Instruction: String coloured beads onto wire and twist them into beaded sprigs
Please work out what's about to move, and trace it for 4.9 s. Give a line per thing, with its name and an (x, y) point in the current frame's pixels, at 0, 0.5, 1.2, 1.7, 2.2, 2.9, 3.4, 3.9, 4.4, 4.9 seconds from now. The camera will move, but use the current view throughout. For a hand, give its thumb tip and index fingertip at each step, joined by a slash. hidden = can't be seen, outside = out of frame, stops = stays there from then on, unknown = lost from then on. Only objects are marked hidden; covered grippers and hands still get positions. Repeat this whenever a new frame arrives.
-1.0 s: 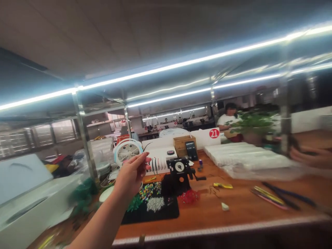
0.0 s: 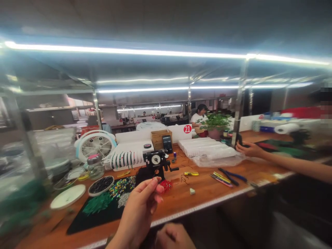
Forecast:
thin dark beading wire: (157, 177) (164, 201) outside outside outside outside outside outside outside outside
left hand: (159, 180)/(160, 181) (168, 210)/(166, 219) outside outside outside unknown

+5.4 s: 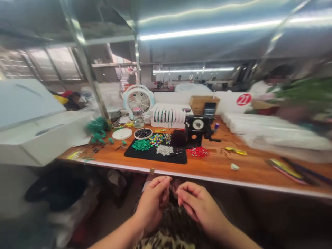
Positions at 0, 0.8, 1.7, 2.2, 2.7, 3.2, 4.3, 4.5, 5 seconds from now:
thin dark beading wire: (174, 185) (183, 198) stops
left hand: (169, 180)/(169, 185) (187, 203)/(181, 207) (178, 191)/(177, 192) (179, 192)/(176, 198) (179, 192)/(173, 199) (181, 197)/(178, 198) (179, 197)/(178, 200) (181, 199)/(179, 201) (183, 196)/(179, 199)
right hand: (176, 189)/(179, 202) (190, 201)/(186, 207) (182, 199)/(184, 208) (182, 196)/(181, 208) (180, 200)/(181, 207) (181, 200)/(185, 210) (187, 202)/(182, 206) (187, 203)/(183, 207) (186, 199)/(183, 205)

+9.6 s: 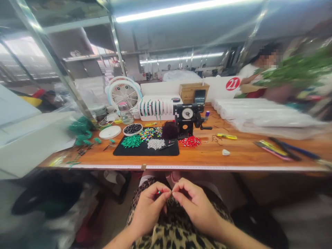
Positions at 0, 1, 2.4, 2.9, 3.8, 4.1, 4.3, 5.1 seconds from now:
thin dark beading wire: (171, 192) (172, 193) (171, 190) (172, 190) (199, 187) (204, 175) (196, 179) (186, 164)
left hand: (171, 191)/(169, 197) (172, 192)/(170, 197) (169, 189)/(170, 194) (168, 187)/(167, 194) (187, 150)/(188, 151) (204, 174)/(201, 172) (196, 186)/(192, 188) (171, 191)/(168, 194)
right hand: (175, 193)/(175, 198) (178, 191)/(178, 198) (175, 191)/(177, 200) (177, 189)/(180, 199) (202, 187)/(204, 196) (207, 177)/(207, 187) (201, 176)/(199, 185) (192, 158)/(191, 165)

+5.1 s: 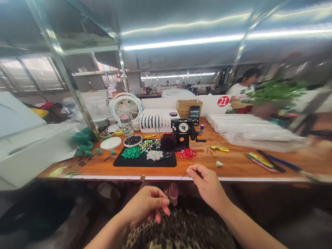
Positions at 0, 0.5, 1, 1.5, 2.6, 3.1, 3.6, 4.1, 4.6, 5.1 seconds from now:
thin dark beading wire: (184, 174) (178, 164) (170, 172) (201, 147) hidden hidden hidden hidden hidden hidden
yellow thread snips: (220, 149) (220, 149) (220, 149) (220, 149) (263, 201) (255, 205) (255, 206) (273, 201) (231, 147) hidden
left hand: (170, 200)/(167, 205) (168, 189)/(165, 196) (172, 186)/(169, 196) (183, 180)/(178, 186) (253, 201)/(248, 203) (261, 204)/(253, 207) (263, 206)/(255, 208) (271, 208)/(263, 210) (231, 183)/(229, 190) (173, 155)/(176, 159)
right hand: (189, 169)/(188, 176) (180, 156)/(181, 161) (172, 172)/(174, 178) (203, 148)/(200, 151) (269, 196)/(255, 204) (261, 196)/(251, 209) (264, 199)/(253, 209) (283, 200)/(264, 200) (231, 147)/(232, 150) (219, 149)/(219, 145)

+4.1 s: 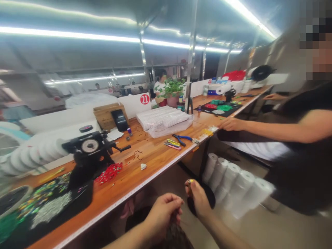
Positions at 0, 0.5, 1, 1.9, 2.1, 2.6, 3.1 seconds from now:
yellow thread snips: (189, 183) (155, 151) hidden hidden hidden hidden hidden
left hand: (183, 198)/(181, 202) (131, 220)/(134, 228) (79, 209)/(89, 209) unknown
right hand: (191, 180)/(185, 185) (155, 151)/(157, 152) (142, 161)/(143, 155) unknown

